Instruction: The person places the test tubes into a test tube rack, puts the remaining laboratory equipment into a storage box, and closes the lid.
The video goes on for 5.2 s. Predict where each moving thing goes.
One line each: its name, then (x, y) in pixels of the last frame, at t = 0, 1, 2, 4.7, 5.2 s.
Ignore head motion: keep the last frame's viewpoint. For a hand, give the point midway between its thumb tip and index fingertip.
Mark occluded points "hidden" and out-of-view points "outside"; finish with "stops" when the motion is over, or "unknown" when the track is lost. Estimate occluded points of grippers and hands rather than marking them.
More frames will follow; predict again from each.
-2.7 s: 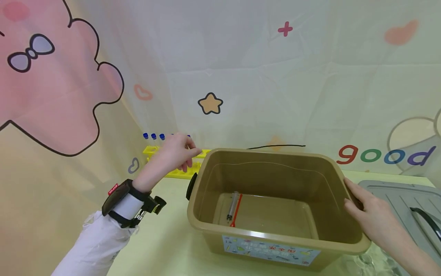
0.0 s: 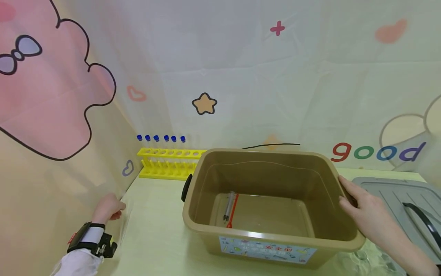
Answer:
clear plastic dropper: (121, 215) (169, 157) (247, 179) hidden hidden
left hand: (130, 205) (176, 158) (250, 170) unknown

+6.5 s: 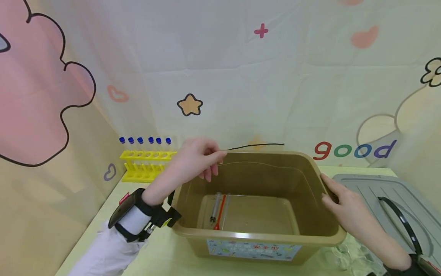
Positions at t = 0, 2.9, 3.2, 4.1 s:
clear plastic dropper: hidden (112, 226) (119, 212) (168, 168)
left hand: (227, 158) (120, 218) (129, 202) (175, 162)

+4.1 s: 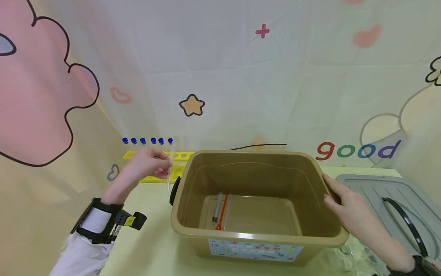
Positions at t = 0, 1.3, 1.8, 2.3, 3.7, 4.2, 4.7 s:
clear plastic dropper: (170, 168) (244, 178) (241, 199) (239, 207) (235, 214) stops
left hand: (177, 163) (247, 173) unknown

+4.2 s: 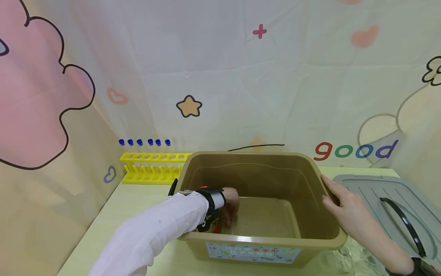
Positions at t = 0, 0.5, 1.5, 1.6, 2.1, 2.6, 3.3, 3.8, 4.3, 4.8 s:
right hand: (319, 181) (319, 181) (318, 181) (318, 181) (319, 181) (319, 181) (319, 180) (318, 180) (338, 182) (344, 196)

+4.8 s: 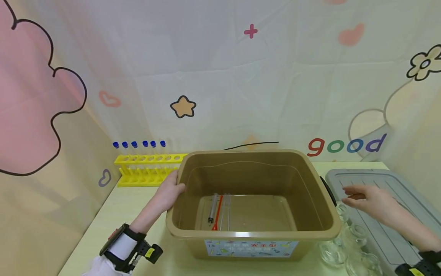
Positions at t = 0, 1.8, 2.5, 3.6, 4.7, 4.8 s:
small clear glass beaker: (342, 212) hidden (341, 196) (308, 161) (251, 184) (249, 186)

